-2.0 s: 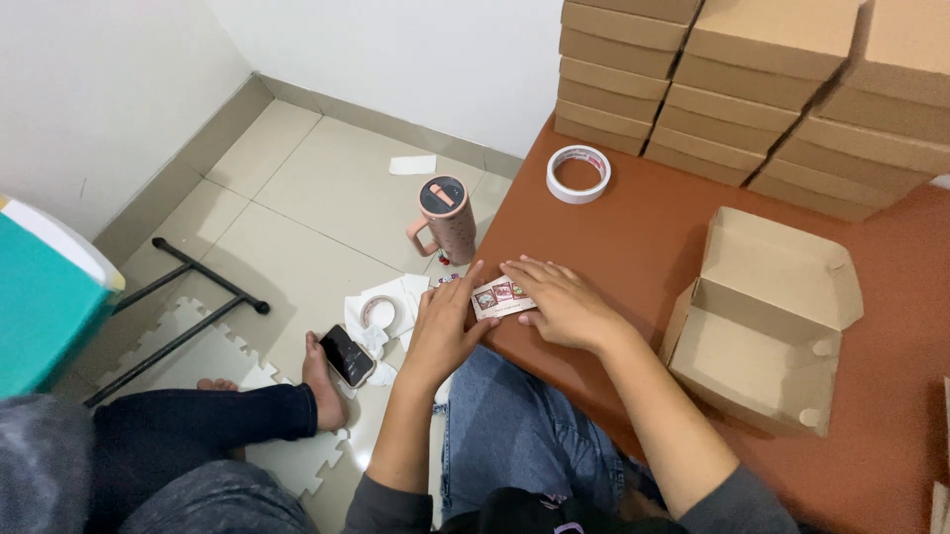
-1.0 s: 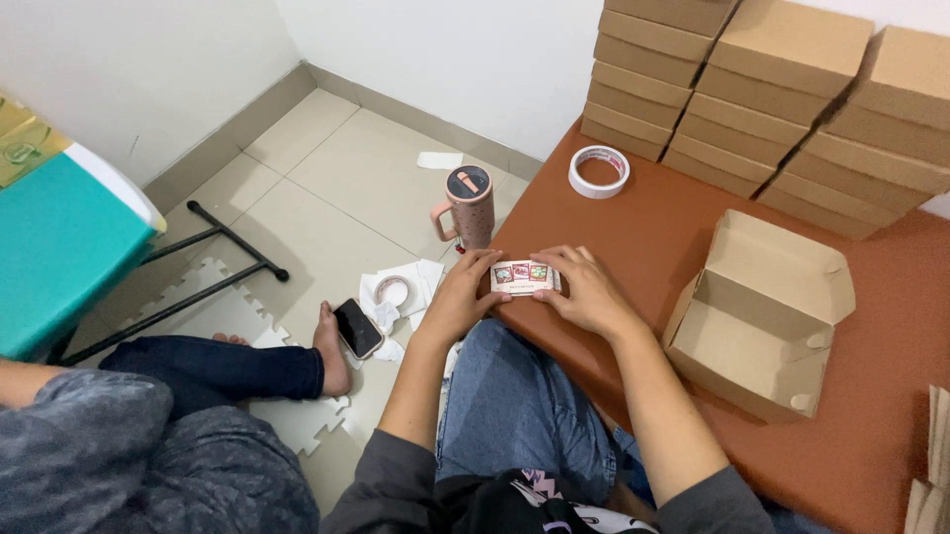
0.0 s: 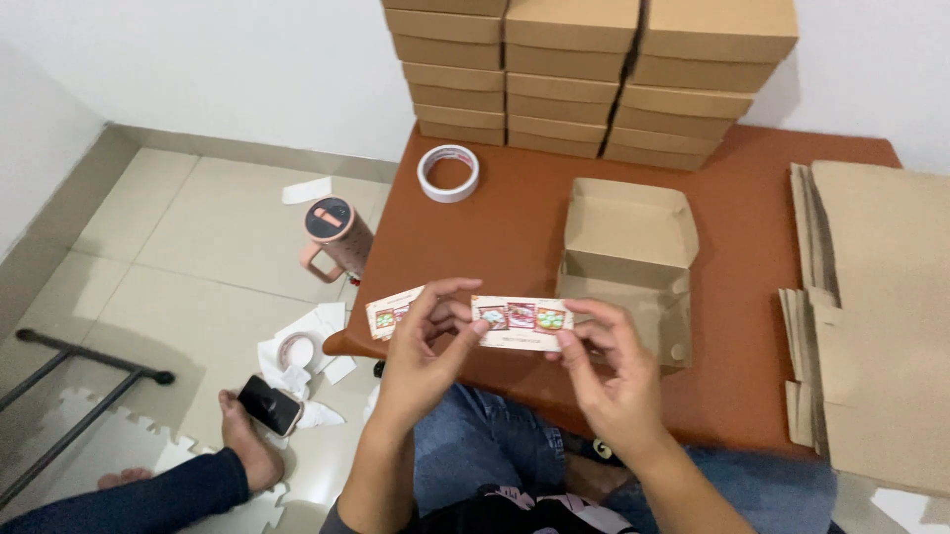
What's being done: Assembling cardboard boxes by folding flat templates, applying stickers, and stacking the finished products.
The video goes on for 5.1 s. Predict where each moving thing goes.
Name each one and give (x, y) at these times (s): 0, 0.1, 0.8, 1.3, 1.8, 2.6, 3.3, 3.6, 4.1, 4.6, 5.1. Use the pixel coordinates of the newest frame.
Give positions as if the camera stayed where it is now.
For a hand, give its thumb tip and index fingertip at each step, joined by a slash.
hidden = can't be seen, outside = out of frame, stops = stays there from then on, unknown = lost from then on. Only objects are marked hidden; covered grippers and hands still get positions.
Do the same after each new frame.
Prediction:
printed sticker card: (522, 322) (578, 313) (626, 303) (614, 300) (614, 300) (614, 300) hidden hidden hidden hidden hidden
brown cardboard box with hinged lid: (628, 274) (628, 274) (628, 274) (628, 274) (623, 267) (627, 303) (626, 309) (622, 308) stops
left hand: (485, 328)/(478, 287) (541, 318)/(533, 279) (593, 287)/(605, 287) (571, 216)/(561, 201) (568, 219)/(558, 209) (549, 266)/(561, 242) (550, 344)/(577, 299) (555, 344)/(574, 311) (554, 339)/(574, 316) (561, 354)/(572, 317) (568, 363)/(574, 319)
right hand: (561, 341)/(570, 303) (617, 333)/(622, 320) (647, 301)/(648, 306) (734, 239)/(734, 250) (699, 233)/(705, 223) (724, 296)/(701, 260) (701, 385)/(699, 317) (694, 372)/(692, 330) (694, 365)/(692, 337) (695, 367)/(692, 338) (658, 377)/(687, 344)

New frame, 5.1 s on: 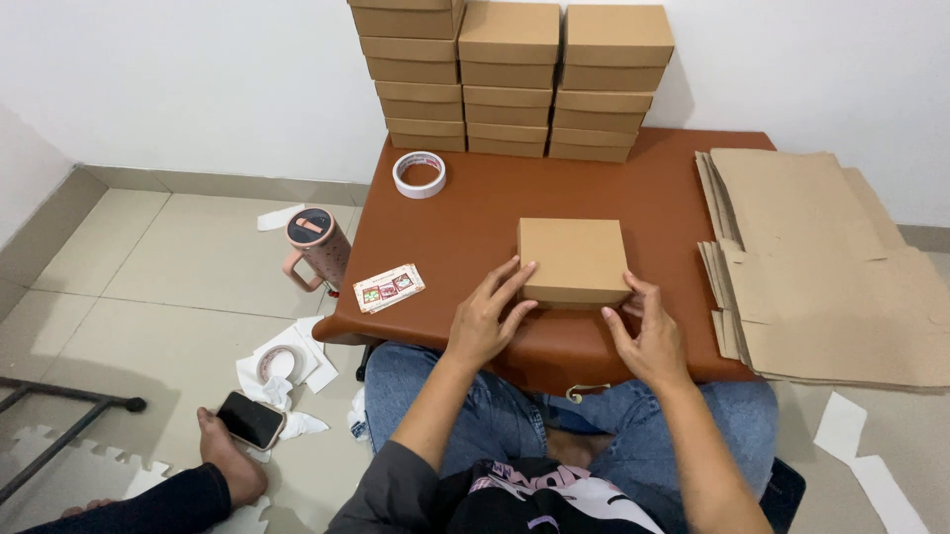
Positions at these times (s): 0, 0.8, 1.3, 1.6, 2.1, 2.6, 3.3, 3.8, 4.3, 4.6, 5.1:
brown cardboard box with hinged lid: (573, 263) (579, 270) (566, 240) (549, 193) (516, 0) outside outside stops
flat cardboard box template: (825, 263) (825, 263) (825, 263) (825, 263) (825, 263) (825, 263) (825, 263) (825, 263) (825, 263) (836, 270) (843, 218)
left hand: (534, 303)/(535, 263) (533, 302)/(535, 267) (518, 279)/(515, 237) (501, 230)/(495, 185) (468, 20)/outside (467, 10)/outside (567, 259)/(561, 218) (612, 309)/(609, 271) (720, 372)/(750, 329) (718, 379)/(755, 339) (709, 377)/(749, 338)
right hand: (609, 314)/(628, 283) (613, 316)/(634, 284) (612, 284)/(620, 251) (590, 238)/(595, 210) (567, 19)/outside (561, 2)/outside (596, 306)/(615, 272) (630, 338)/(633, 306) (761, 348)/(775, 342) (770, 365)/(780, 342) (912, 326)/(906, 309)

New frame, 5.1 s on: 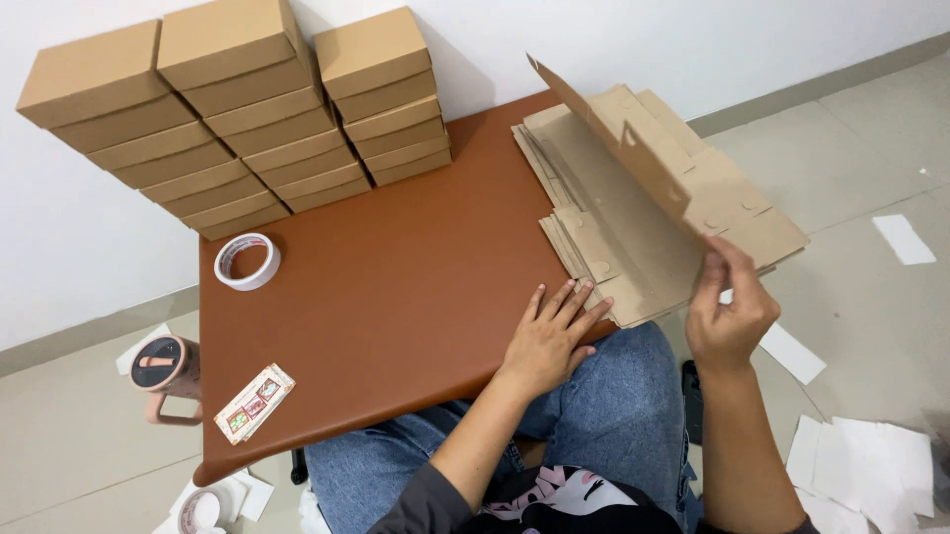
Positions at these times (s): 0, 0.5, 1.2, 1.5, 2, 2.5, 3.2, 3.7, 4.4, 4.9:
flat cardboard box template: (641, 160) (496, 307) (402, 337) (402, 346) (422, 339) (397, 369) (405, 346) (380, 330) (408, 324) (407, 306)
left hand: (593, 352)/(610, 301) (453, 426)/(427, 373) (381, 372)/(381, 381) (384, 378)/(383, 350) (378, 383)/(389, 355) (440, 427)/(396, 351) (362, 345)/(354, 354) (360, 351)/(340, 318) (386, 339)/(366, 296) (369, 302)/(355, 289)
right hand: (717, 252)/(708, 237) (484, 393)/(472, 378) (511, 344)/(508, 319) (512, 354)/(488, 333) (389, 443)/(385, 375) (505, 397)/(502, 326) (524, 294)/(543, 248) (444, 334)/(441, 291) (499, 293)/(508, 251) (495, 251)/(510, 251)

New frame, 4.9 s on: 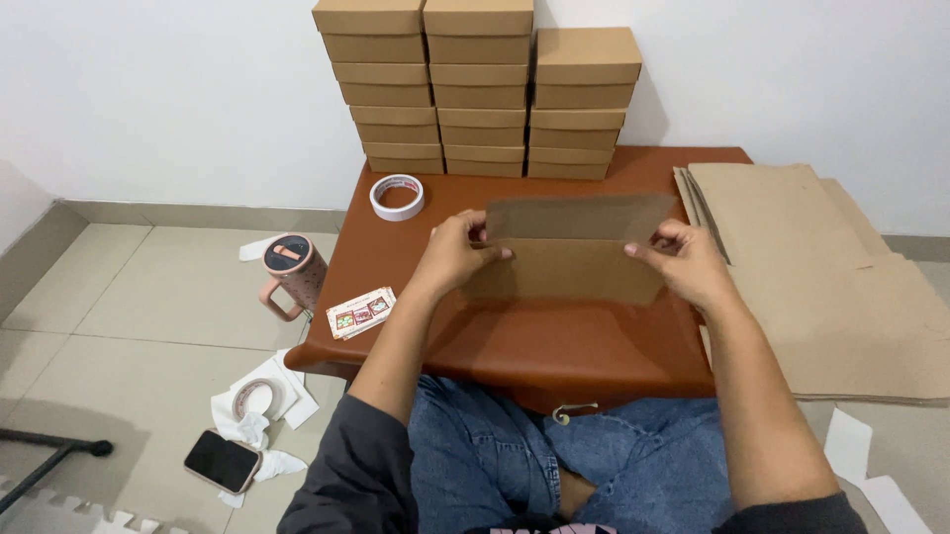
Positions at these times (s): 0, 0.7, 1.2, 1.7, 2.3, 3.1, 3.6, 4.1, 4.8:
flat cardboard box template: (572, 255) (550, 288) (536, 293) (546, 292) (547, 293) (543, 303) (543, 304) (538, 294) (508, 272)
left hand: (503, 259)/(495, 243) (496, 301)/(482, 300) (490, 298)/(472, 270) (482, 297)/(472, 264) (488, 289)/(504, 225) (490, 288)/(476, 256) (490, 288)/(474, 262) (488, 246)/(481, 241) (368, 268)/(362, 268)
right hand: (630, 259)/(643, 264) (613, 301)/(618, 302) (584, 296)/(579, 278) (511, 326)/(509, 293) (602, 279)/(560, 230) (559, 285)/(528, 258) (546, 284)/(527, 258) (602, 281)/(606, 251) (627, 340)/(610, 339)

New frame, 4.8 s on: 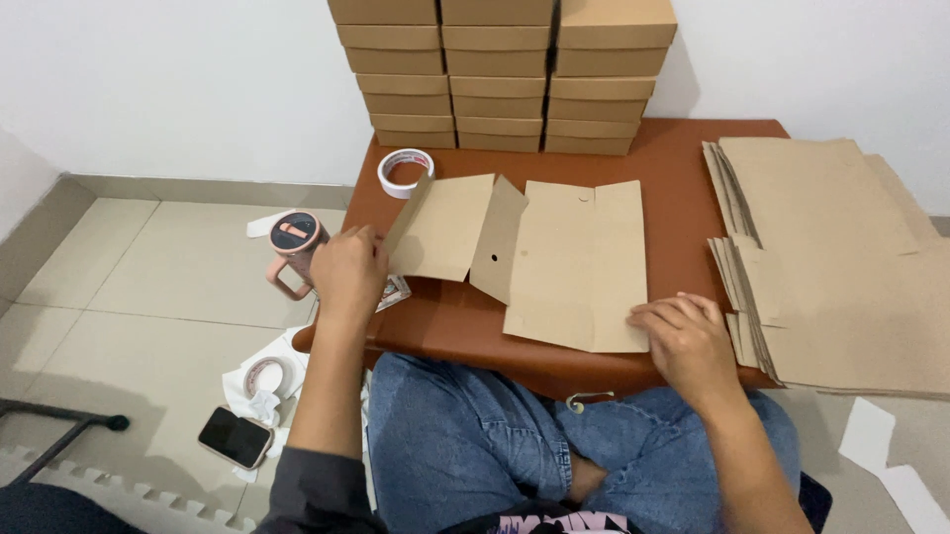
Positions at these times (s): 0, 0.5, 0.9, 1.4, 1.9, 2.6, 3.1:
flat cardboard box template: (527, 255) (533, 254) (530, 249) (531, 250) (531, 243) (532, 240) (557, 236)
left hand: (380, 250)/(374, 250) (601, 322)/(610, 293) (604, 326)/(609, 295) (561, 331)/(572, 304) (561, 282)/(554, 236) (489, 289)/(493, 261) (525, 305)/(518, 261)
right hand: (652, 328)/(634, 326) (647, 292)/(657, 268) (648, 330)/(629, 298) (642, 322)/(630, 299) (608, 305)/(608, 285) (580, 299)/(573, 282) (569, 308)/(566, 273)

